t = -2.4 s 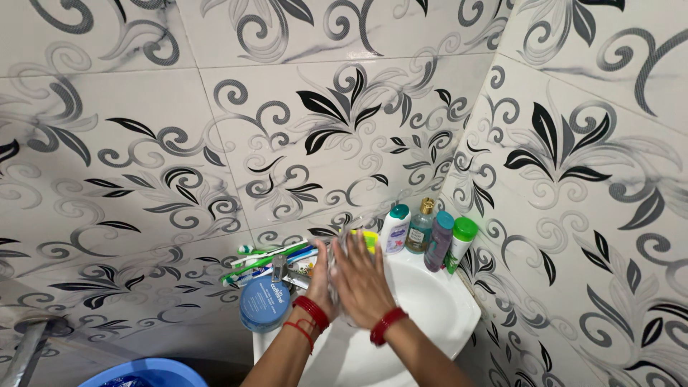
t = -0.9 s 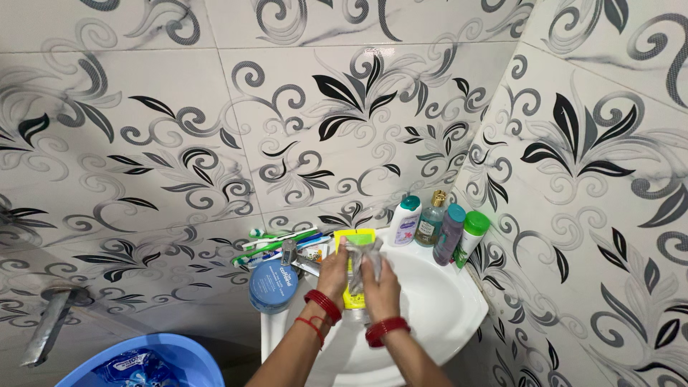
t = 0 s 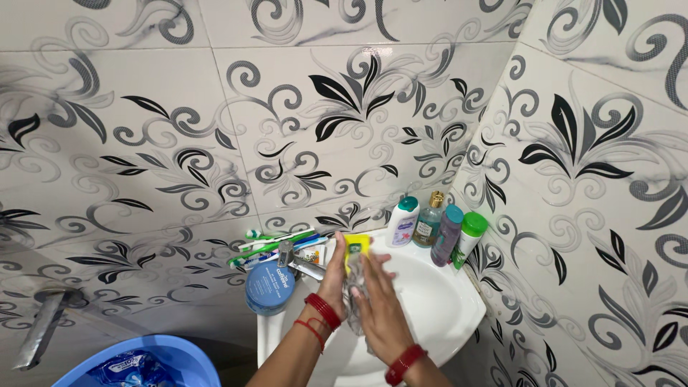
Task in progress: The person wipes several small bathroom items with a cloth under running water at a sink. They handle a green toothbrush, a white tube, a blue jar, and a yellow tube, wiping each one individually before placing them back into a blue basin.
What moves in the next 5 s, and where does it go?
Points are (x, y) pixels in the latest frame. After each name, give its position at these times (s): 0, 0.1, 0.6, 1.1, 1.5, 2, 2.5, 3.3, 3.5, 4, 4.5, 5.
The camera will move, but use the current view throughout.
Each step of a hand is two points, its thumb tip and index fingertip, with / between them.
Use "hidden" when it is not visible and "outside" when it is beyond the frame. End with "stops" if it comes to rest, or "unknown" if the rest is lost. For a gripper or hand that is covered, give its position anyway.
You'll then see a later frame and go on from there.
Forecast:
yellow face wash tube: (356, 267) (360, 263) (355, 291) (341, 256) (342, 252) (348, 261) (355, 272) (339, 249) (347, 267) (359, 271) (352, 268) (363, 258)
grey cloth: (356, 288) (351, 269) (357, 259) (356, 309) (386, 276) (383, 274) (366, 234) (389, 328) (403, 266) (376, 264) (382, 299) (361, 242)
left hand: (336, 234)/(373, 240) (332, 232)/(382, 241) (340, 245)/(372, 248) (304, 230)/(342, 225) (351, 240)/(365, 236) (324, 234)/(357, 237) (345, 244)/(372, 252) (318, 220)/(346, 217) (332, 235)/(358, 234) (349, 232)/(359, 240) (332, 231)/(348, 240) (348, 231)/(377, 235)
right hand: (358, 290)/(363, 260) (352, 279)/(358, 244) (362, 244)/(386, 219) (378, 282)/(366, 274) (403, 266)/(408, 259) (393, 278)/(400, 233) (366, 247)/(371, 215) (400, 302)/(394, 304) (428, 256)/(414, 251) (366, 273)/(361, 265) (379, 312)/(378, 305) (364, 265)/(373, 227)

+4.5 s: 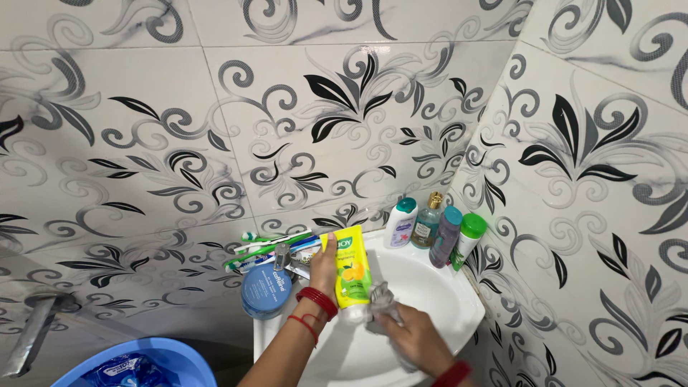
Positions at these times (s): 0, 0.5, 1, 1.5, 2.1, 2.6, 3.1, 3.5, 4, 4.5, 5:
yellow face wash tube: (350, 272) (362, 262) (350, 264) (378, 276) (375, 276) (377, 285) (367, 282) (362, 285) (359, 290) (345, 264) (349, 288)
grey cloth: (382, 304) (360, 246) (364, 308) (425, 290) (408, 278) (387, 265) (382, 278) (386, 272) (385, 298) (347, 287) (399, 301)
left hand: (330, 234)/(346, 242) (346, 235)/(376, 238) (319, 230)/(352, 229) (346, 247)/(331, 237) (391, 294)/(376, 261) (371, 296)/(376, 279) (374, 292)/(374, 275) (365, 296)/(368, 276) (379, 283)/(377, 266) (323, 235)/(368, 247) (321, 239)/(357, 253)
right hand: (379, 317)/(377, 310) (363, 269)/(372, 230) (376, 341)/(356, 300) (404, 287)/(412, 266) (405, 269)/(398, 255) (385, 250)/(379, 253) (380, 283)/(388, 258) (378, 260)/(378, 260) (400, 265)/(388, 265) (349, 315)/(342, 275) (404, 302)/(409, 276)

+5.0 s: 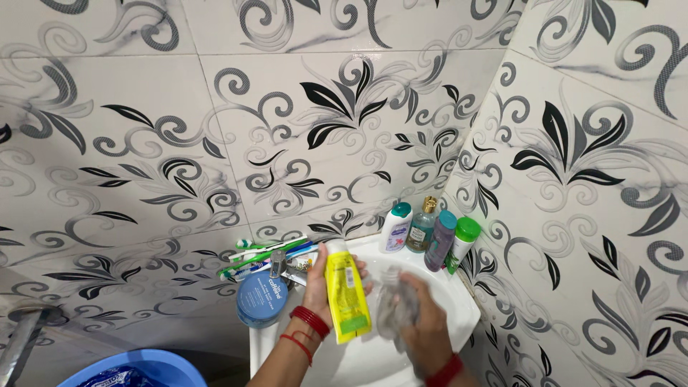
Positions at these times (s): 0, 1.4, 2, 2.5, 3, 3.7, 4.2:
yellow face wash tube: (346, 292) (372, 291) (362, 278) (378, 281) (368, 312) (378, 305) (437, 322)
grey cloth: (396, 304) (417, 260) (347, 292) (356, 268) (384, 294) (395, 302) (395, 302)
left hand: (317, 244)/(353, 258) (354, 273)/(376, 271) (335, 265)/(355, 267) (351, 275)/(363, 273) (353, 305)/(363, 303) (348, 288)/(359, 301) (393, 274)/(414, 318)
right hand: (400, 305)/(405, 280) (393, 275)/(409, 245) (350, 314)/(344, 294) (364, 291)/(359, 268) (406, 301)/(404, 283) (417, 313)/(428, 290) (441, 341)/(443, 331)

